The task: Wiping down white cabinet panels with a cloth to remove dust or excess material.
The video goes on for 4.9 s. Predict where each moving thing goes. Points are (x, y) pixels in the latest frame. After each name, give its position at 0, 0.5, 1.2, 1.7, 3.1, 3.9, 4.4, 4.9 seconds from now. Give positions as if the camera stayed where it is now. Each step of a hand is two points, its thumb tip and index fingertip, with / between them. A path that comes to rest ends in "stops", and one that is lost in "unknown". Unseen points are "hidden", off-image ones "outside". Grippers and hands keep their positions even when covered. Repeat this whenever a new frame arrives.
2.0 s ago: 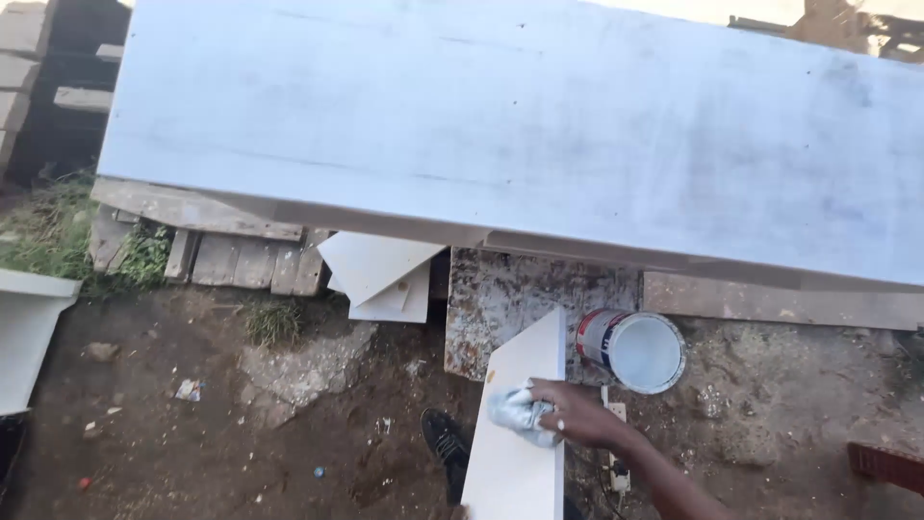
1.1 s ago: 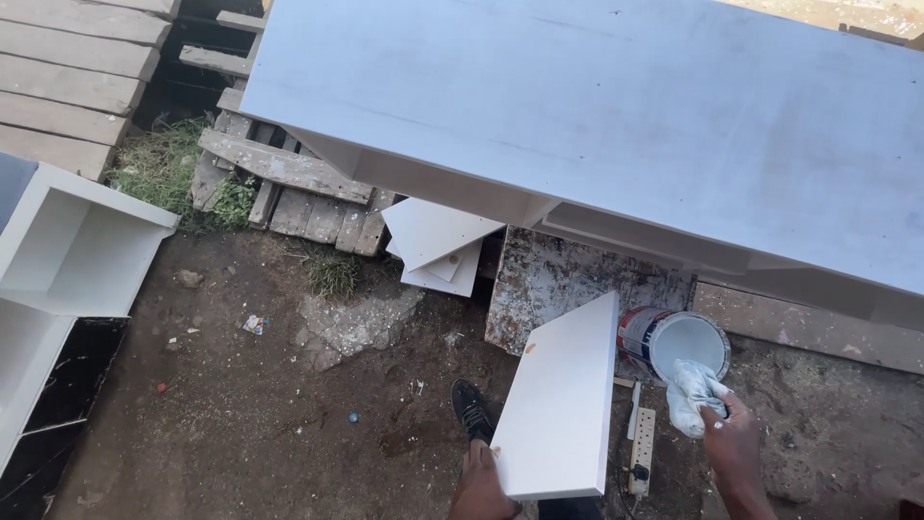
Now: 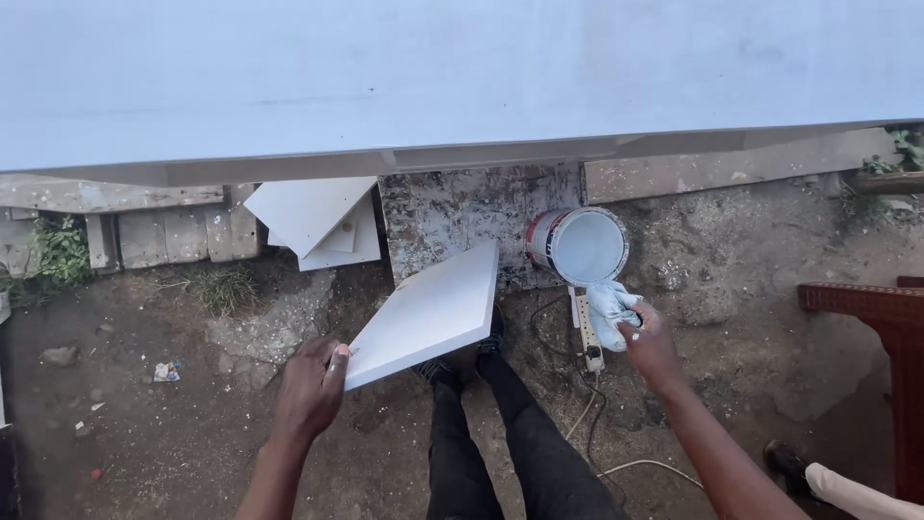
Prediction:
white cabinet door panel with hinge holes: (430, 313) (442, 359) (416, 373) (409, 366) (410, 318) (427, 330) (418, 336) (416, 334)
bunched pale blue-white cloth: (611, 312) (516, 252) (455, 296) (511, 279) (415, 378) (556, 318) (512, 263) (478, 433)
left hand: (344, 348)/(338, 356) (361, 381)/(357, 382) (352, 393)/(355, 387) (329, 373)/(331, 375) (366, 305)/(354, 325) (333, 312)/(331, 318) (309, 368)/(329, 369) (310, 385)/(333, 384)
right hand: (616, 320)/(627, 300) (527, 267)/(520, 248) (467, 304)/(458, 291) (516, 291)/(515, 279) (464, 379)/(442, 392) (584, 326)/(563, 283) (518, 262)/(520, 249) (513, 424)/(488, 401)

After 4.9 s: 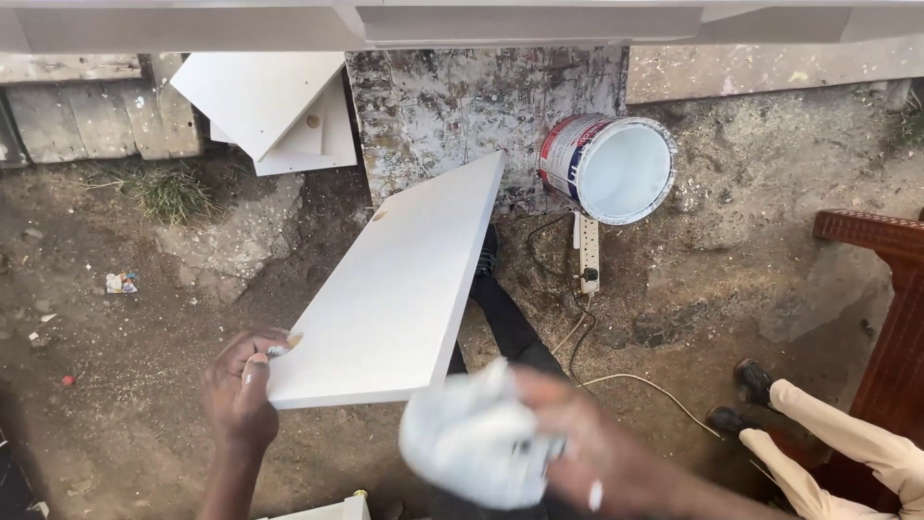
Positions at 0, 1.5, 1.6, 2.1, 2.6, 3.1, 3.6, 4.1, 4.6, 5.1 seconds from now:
white cabinet door panel with hinge holes: (397, 289) (384, 274) (381, 274) (381, 275) (379, 282) (377, 285) (380, 293) (399, 310) (401, 322) (393, 332)
bunched pale blue-white cloth: (474, 438) (515, 189) (511, 178) (478, 326) (482, 208) (500, 223) (514, 101) (429, 458) (496, 198) (419, 273)
left hand: (258, 360)/(292, 351) (261, 366)/(294, 355) (260, 366)/(294, 355) (263, 373)/(297, 362) (256, 371)/(289, 365) (250, 375)/(286, 366) (251, 381)/(285, 372) (256, 366)/(292, 360) (277, 362)/(295, 360) (282, 360)/(300, 354)
right hand: (519, 435)/(486, 391) (546, 202)/(539, 155) (527, 202)/(530, 156) (503, 336)/(487, 316) (488, 226)/(474, 187) (513, 259)/(488, 231) (527, 121)/(514, 95) (497, 493)/(491, 487) (510, 216)/(499, 207) (450, 271)/(431, 278)

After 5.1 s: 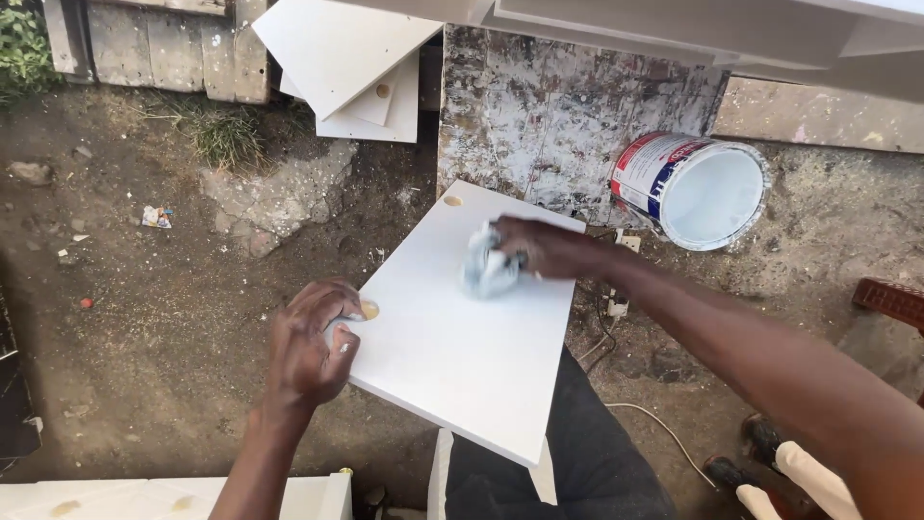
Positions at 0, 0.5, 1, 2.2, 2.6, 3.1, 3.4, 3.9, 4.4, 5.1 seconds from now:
white cabinet door panel with hinge holes: (462, 318) (466, 317) (468, 321) (459, 320) (450, 327) (452, 318) (452, 320) (444, 322) (439, 333) (464, 295)
bunched pale blue-white cloth: (489, 263) (515, 402) (431, 281) (432, 343) (456, 198) (495, 265) (442, 217) (448, 184) (413, 224) (410, 235)
left hand: (350, 325)/(363, 323) (339, 326)/(354, 322) (344, 323)/(355, 316) (343, 329)/(358, 322) (345, 323)/(360, 316) (355, 333)/(367, 318) (354, 327)/(365, 314) (359, 343)/(365, 324) (394, 338)/(394, 326) (348, 269)/(353, 279)
right hand: (524, 267)/(500, 271) (555, 369)/(527, 384) (462, 290)/(438, 285) (468, 327)/(448, 330) (476, 208)/(459, 203) (498, 257)/(488, 248) (459, 233)/(442, 220) (471, 183)/(452, 182) (420, 229)/(414, 228) (442, 265)/(425, 243)

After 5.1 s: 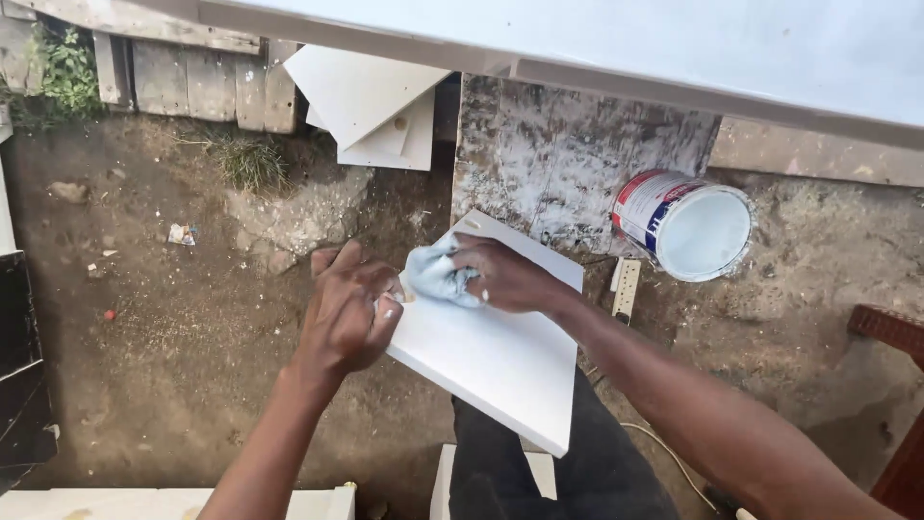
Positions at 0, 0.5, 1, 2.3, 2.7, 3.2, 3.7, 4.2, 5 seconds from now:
white cabinet door panel with hinge holes: (488, 329) (494, 305) (509, 312) (446, 460) (369, 422) outside (656, 498) (875, 406) outside
bunched pale blue-white cloth: (439, 273) (470, 388) (722, 411) outside outside outside outside outside outside
left hand: (388, 306)/(390, 313) (383, 293)/(380, 311) (404, 278)/(391, 289) (393, 438)/(330, 423) (339, 433)/(271, 430) (402, 491)/outside (628, 510)/(557, 500) (847, 424)/(773, 415) outside
right hand: (467, 301)/(451, 279) (536, 415)/(489, 402) (749, 444)/(721, 403) outside/(670, 512) outside outside outside outside outside

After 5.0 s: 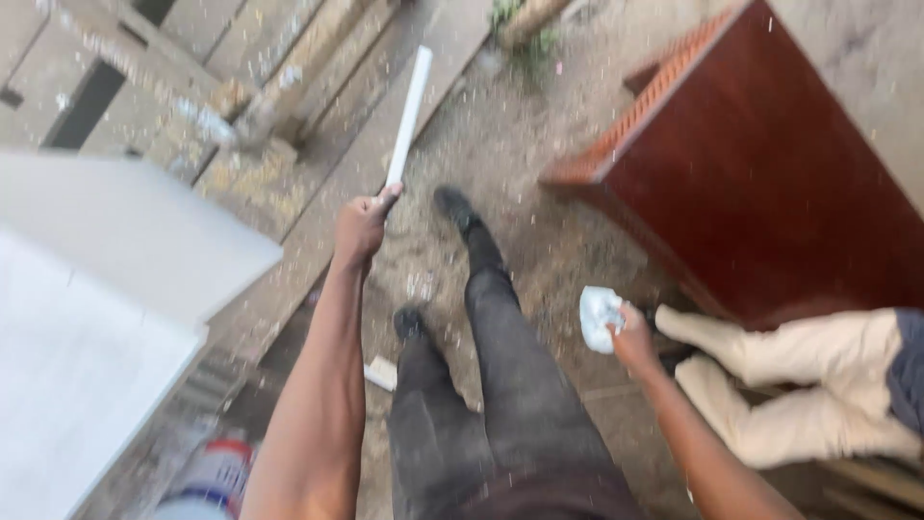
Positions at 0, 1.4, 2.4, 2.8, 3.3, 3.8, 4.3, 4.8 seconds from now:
white cabinet door panel with hinge holes: (407, 127) (440, 11) (430, 36) (425, 17) (401, 42) (401, 30) stops
bunched pale blue-white cloth: (601, 318) (594, 237) (587, 250) (591, 244) (574, 209) (515, 146) (515, 174) (438, 114)
left hand: (400, 195)/(382, 228) (432, 51)/(415, 41) (437, 34)/(430, 33) (415, 39)/(399, 27) (378, 81)/(354, 70) (393, 135)/(375, 131) (433, 337)/(434, 340) (471, 281)/(453, 276)
right hand: (606, 328)/(618, 313) (606, 234)/(606, 230) (596, 247)/(597, 244) (600, 242)/(599, 239) (583, 207)/(581, 204) (527, 144)/(534, 142) (519, 169)/(518, 161) (451, 132)/(450, 125)

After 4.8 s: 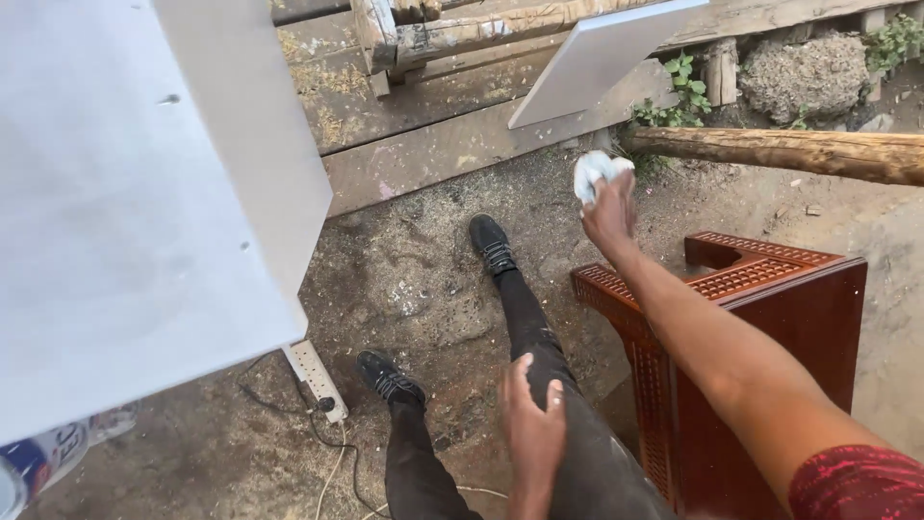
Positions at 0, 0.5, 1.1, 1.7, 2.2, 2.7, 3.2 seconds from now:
bunched pale blue-white cloth: (598, 175) (538, 83) (511, 115) (523, 118) (523, 101) (581, 48) hidden
left hand: (553, 384)/(526, 358) (582, 326)/(565, 307) (566, 298)/(553, 290) (566, 287)/(559, 283) (577, 301)/(557, 300) (584, 305)/(571, 291) (538, 303)/(554, 290)
right hand: (598, 201)/(601, 193) (535, 123)/(533, 99) (507, 134)/(509, 120) (524, 143)/(516, 129) (530, 119)/(516, 109) (582, 74)/(574, 62) (576, 142)/(568, 131)

